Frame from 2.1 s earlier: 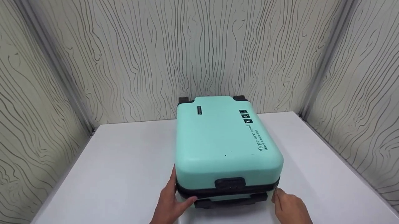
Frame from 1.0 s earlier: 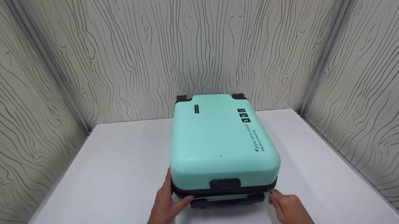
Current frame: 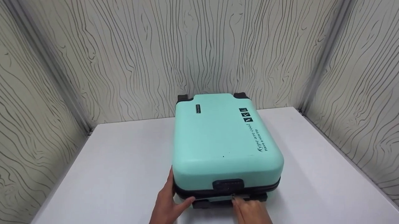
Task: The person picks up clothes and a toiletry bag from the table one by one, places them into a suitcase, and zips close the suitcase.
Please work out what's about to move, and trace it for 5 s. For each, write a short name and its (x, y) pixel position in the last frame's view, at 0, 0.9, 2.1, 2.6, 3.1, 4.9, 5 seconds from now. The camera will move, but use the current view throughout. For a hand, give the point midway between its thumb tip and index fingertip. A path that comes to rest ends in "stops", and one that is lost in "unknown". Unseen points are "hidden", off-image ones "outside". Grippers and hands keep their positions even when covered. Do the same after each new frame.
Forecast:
mint green hard-shell suitcase: (224, 147) (226, 147) (223, 148) (226, 153) (229, 156) (211, 150) (212, 150)
left hand: (189, 185) (189, 187) (179, 174) (197, 192) unknown
right hand: (239, 211) (198, 213) (267, 163) (282, 149) (300, 147) (275, 152) (277, 150)

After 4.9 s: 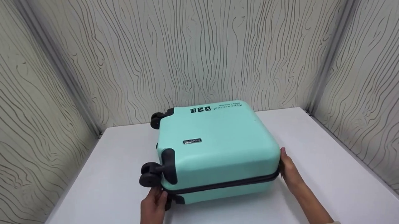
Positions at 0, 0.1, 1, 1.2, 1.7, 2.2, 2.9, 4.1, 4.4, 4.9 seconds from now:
left hand: (171, 194) (172, 196) (173, 195) (173, 194) (173, 197) (175, 197) (183, 193) (179, 192) stops
right hand: (280, 152) (282, 151) (282, 170) (284, 178) (281, 181) (279, 186) (282, 187) (278, 188) stops

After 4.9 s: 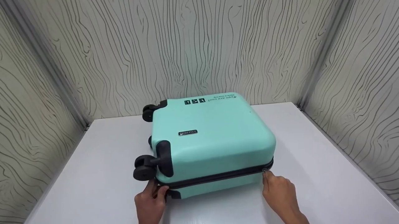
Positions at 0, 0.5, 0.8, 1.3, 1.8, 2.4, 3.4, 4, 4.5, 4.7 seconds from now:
right hand: (268, 183) (259, 187) (256, 188) (249, 191) (245, 192) (237, 194) (226, 194) stops

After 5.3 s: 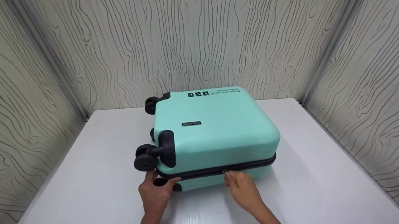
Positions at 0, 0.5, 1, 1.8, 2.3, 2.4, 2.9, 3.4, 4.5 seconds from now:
mint green hard-shell suitcase: (214, 137) (214, 137) (214, 137) (215, 138) (215, 138) (215, 138) (215, 138) (214, 138) (231, 140)
left hand: (175, 175) (176, 174) (173, 176) (173, 178) (171, 184) (169, 183) (165, 184) (158, 181) (205, 190)
right hand: (230, 185) (229, 186) (214, 190) (201, 193) (186, 195) (181, 196) (167, 194) (204, 176) (296, 122)

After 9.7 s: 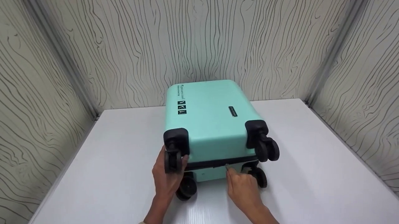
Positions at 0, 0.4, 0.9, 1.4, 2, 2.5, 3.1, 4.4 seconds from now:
left hand: (183, 155) (183, 155) (183, 155) (176, 165) (172, 163) (170, 163) (169, 171) unknown
right hand: (233, 182) (212, 185) (195, 188) (185, 192) (175, 190) (191, 183) (216, 144) unknown

